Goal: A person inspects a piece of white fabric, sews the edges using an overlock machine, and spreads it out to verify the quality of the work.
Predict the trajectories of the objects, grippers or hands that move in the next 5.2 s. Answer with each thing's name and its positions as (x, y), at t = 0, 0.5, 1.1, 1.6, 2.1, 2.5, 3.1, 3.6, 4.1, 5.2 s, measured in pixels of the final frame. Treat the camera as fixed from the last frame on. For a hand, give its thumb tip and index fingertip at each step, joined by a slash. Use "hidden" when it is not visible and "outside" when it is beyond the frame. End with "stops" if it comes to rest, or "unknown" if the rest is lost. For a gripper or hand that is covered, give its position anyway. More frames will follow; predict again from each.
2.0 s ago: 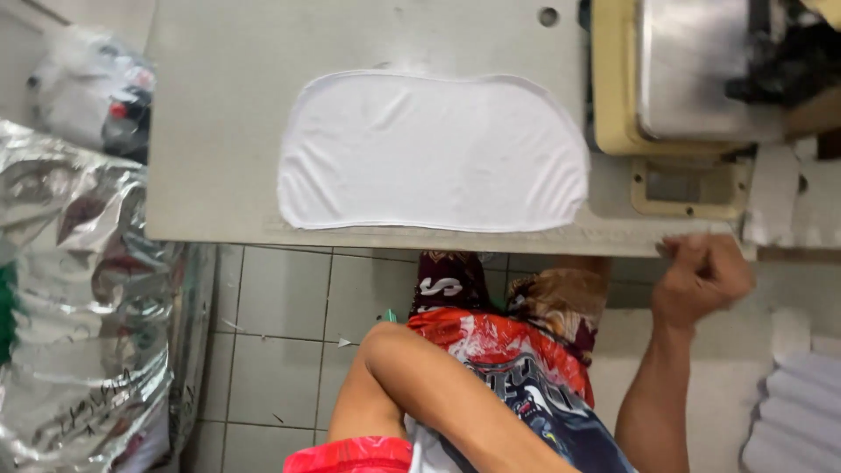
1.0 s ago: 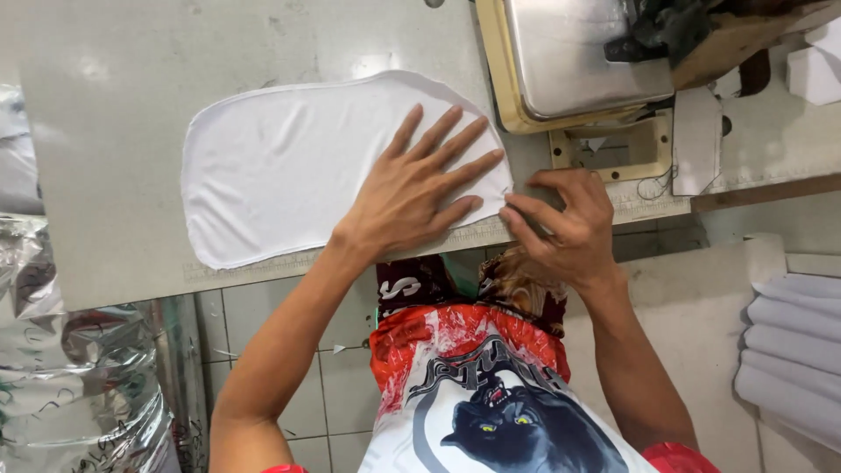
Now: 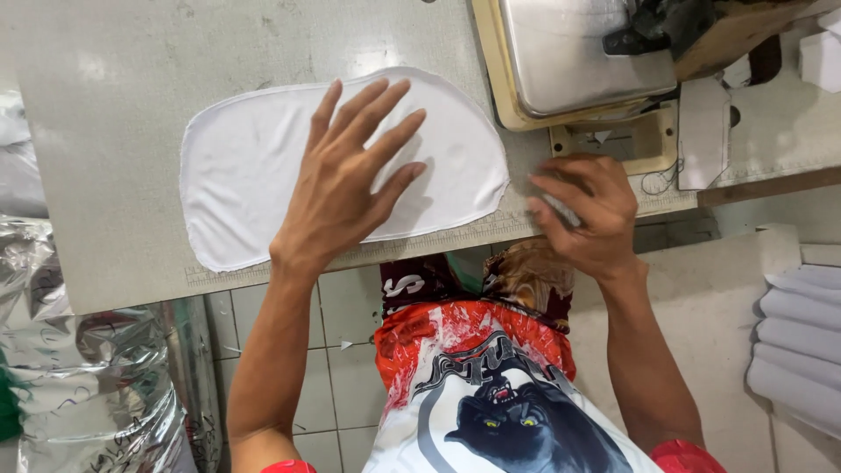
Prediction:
white fabric piece: (344, 168) (344, 168) (344, 168) (344, 168) (332, 163) (343, 160) (343, 157) (337, 164) (424, 201) (365, 162)
left hand: (426, 162)/(426, 114) (487, 203)/(506, 167) (477, 211)/(490, 150) (226, 217)/(180, 164) (240, 200)/(187, 139) (286, 178)/(229, 109) (202, 131)/(175, 96) (438, 251)/(437, 238) (379, 308)/(364, 306) (299, 105)/(254, 70)
right hand: (530, 199)/(533, 181) (494, 227)/(496, 187) (493, 225)/(503, 193) (411, 221)/(407, 135) (393, 202)/(402, 98) (369, 190)/(376, 81) (392, 98)/(397, 23) (411, 130)/(385, 132) (472, 164)/(480, 148) (404, 216)/(408, 161)

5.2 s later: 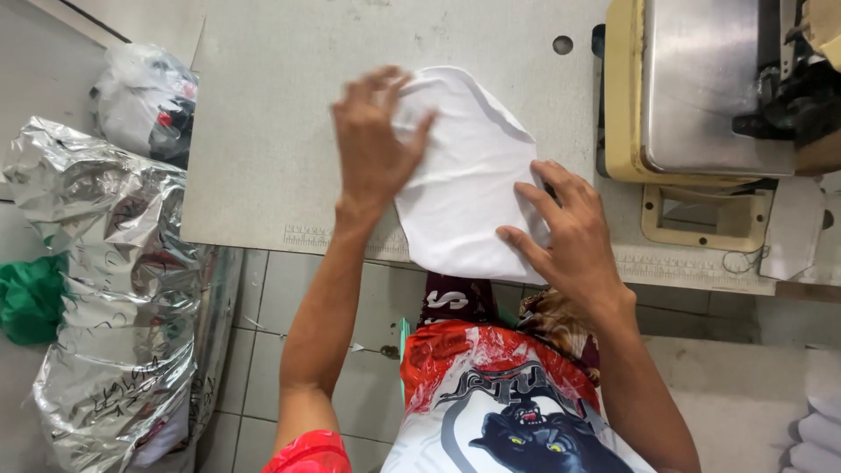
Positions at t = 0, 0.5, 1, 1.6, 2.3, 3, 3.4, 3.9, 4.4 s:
white fabric piece: (467, 177) (485, 220) (532, 285) (554, 298) (627, 200) (717, 127) (717, 127) (737, 91) (727, 103)
left hand: (435, 114)/(411, 77) (473, 172)/(479, 154) (503, 249)/(511, 248) (539, 296)/(548, 288) (717, 125)/(705, 120) (797, 30)/(765, 24) (805, 30)/(763, 21) (740, 170)/(800, 174) (740, 184)/(806, 188)
right hand: (501, 231)/(518, 185) (509, 196)/(524, 134) (581, 267)/(572, 255) (580, 314)/(581, 318) (674, 226)/(659, 221) (786, 141)/(746, 204) (797, 150)/(738, 204) (715, 181)/(707, 195) (709, 193)/(706, 199)

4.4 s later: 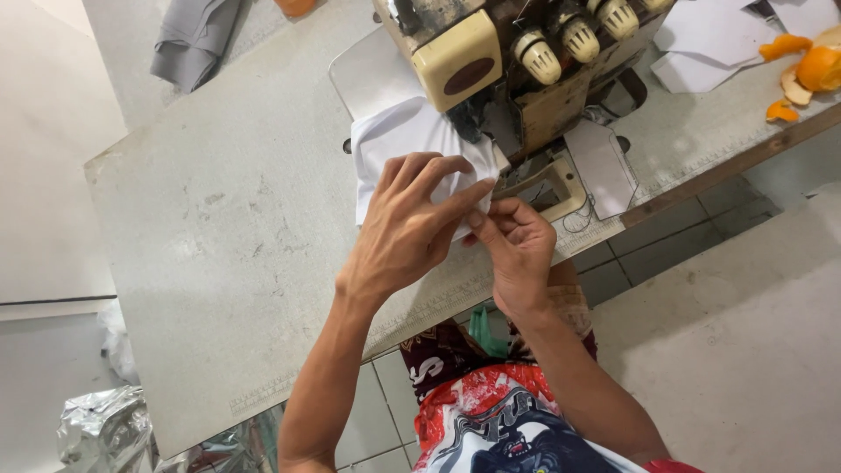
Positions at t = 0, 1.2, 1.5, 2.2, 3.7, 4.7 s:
white fabric piece: (418, 155) (423, 166) (426, 166) (434, 164) (427, 167) (430, 174)
left hand: (463, 203)/(491, 188) (468, 196)/(502, 161) (477, 192)/(504, 158) (458, 206)/(471, 184) (464, 212)/(460, 180) (458, 216)/(462, 186)
right hand: (469, 211)/(477, 211) (487, 212)/(488, 209) (494, 201)/(498, 204) (481, 213)/(482, 212) (486, 204)/(485, 208) (471, 216)/(465, 214)

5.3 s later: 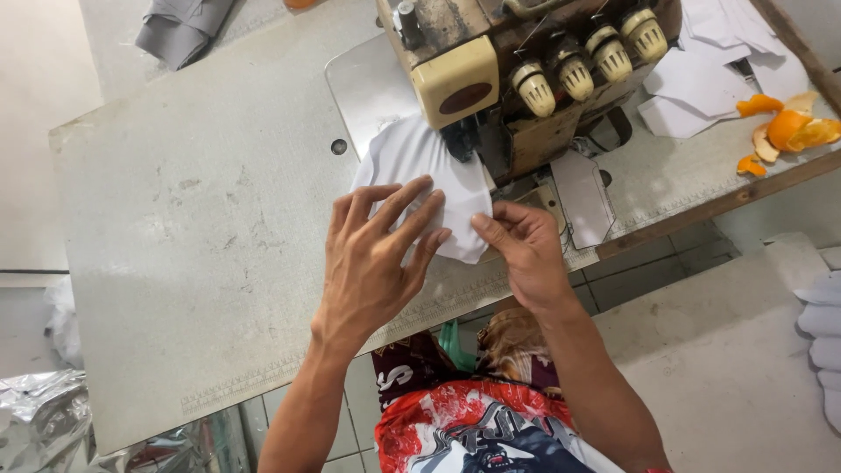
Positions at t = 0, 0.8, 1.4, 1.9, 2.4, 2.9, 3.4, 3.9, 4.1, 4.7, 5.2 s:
white fabric piece: (423, 181) (412, 183) (430, 205) (417, 197) (412, 186) (418, 207) (410, 225) (407, 287) (451, 261) (509, 223) (502, 225)
left hand: (449, 229)/(444, 200) (439, 224)/(420, 189) (449, 236)/(454, 211) (440, 223)/(431, 188) (426, 203)/(398, 174) (381, 186)/(376, 181) (347, 193)/(348, 210) (402, 305)/(393, 306) (472, 340)/(487, 318) (426, 312)/(436, 302) (441, 191)/(440, 175)
right hand: (469, 214)/(466, 225) (461, 228)/(458, 228) (470, 256)/(471, 250) (473, 220)/(470, 225) (441, 221)/(440, 224) (455, 223)/(447, 225) (432, 231)/(432, 236) (417, 266)/(403, 258) (473, 238)/(457, 257) (512, 184)/(514, 223) (503, 179)/(505, 219)

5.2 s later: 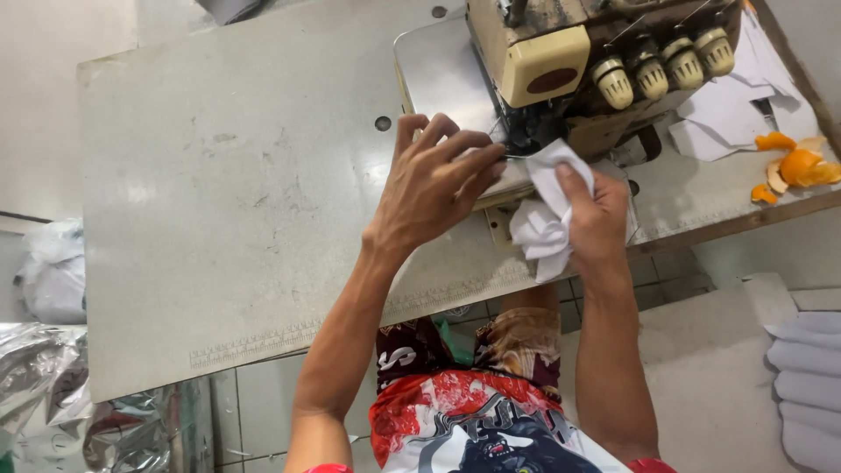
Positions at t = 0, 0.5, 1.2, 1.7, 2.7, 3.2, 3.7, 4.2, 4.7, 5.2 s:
white fabric piece: (552, 210) (555, 194) (521, 275) (414, 300) (259, 241) (245, 250) (264, 247) (271, 246) (283, 244) (285, 213)
left hand: (504, 168)/(506, 152) (503, 192)/(492, 139) (502, 315)/(487, 275) (398, 337)/(379, 240) (161, 307)/(144, 293) (180, 298)/(154, 284) (120, 266)/(87, 239) (193, 252)/(158, 215) (252, 235)/(201, 199) (327, 187)/(282, 138)
right hand: (560, 166)/(555, 205) (565, 138)/(557, 172) (522, 259)/(534, 255) (403, 290)/(402, 275) (295, 288)/(270, 271) (349, 252)/(350, 201) (357, 266)/(345, 208) (338, 251)/(333, 174) (364, 292)/(373, 216) (389, 301)/(377, 245)

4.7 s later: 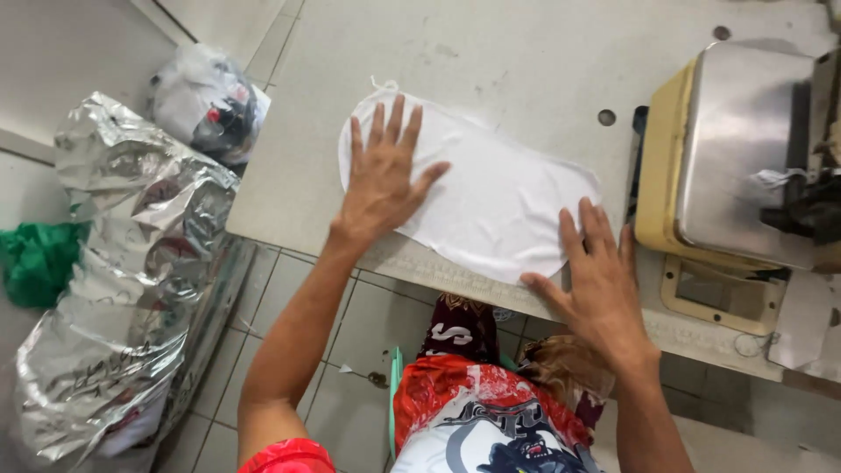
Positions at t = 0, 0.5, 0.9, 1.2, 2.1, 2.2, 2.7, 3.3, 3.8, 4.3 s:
white fabric piece: (470, 187) (487, 159) (492, 152) (471, 183) (492, 173) (491, 172) (491, 170) (489, 168) (493, 164) (492, 161)
left hand: (447, 163)/(418, 104) (540, 156)/(526, 86) (515, 233)/(557, 168) (485, 295)/(525, 218) (443, 202)/(428, 133) (432, 201)/(415, 127) (442, 173)/(417, 104) (463, 182)/(447, 116) (464, 184)/(445, 115) (303, 147)/(264, 91)
right hand: (524, 274)/(567, 206) (543, 295)/(564, 238) (574, 287)/(585, 262) (573, 278)/(574, 263) (507, 222)/(555, 148) (514, 214)/(564, 148) (490, 197)/(536, 118) (504, 191)/(546, 120) (505, 195)/(544, 120) (554, 253)/(577, 185)

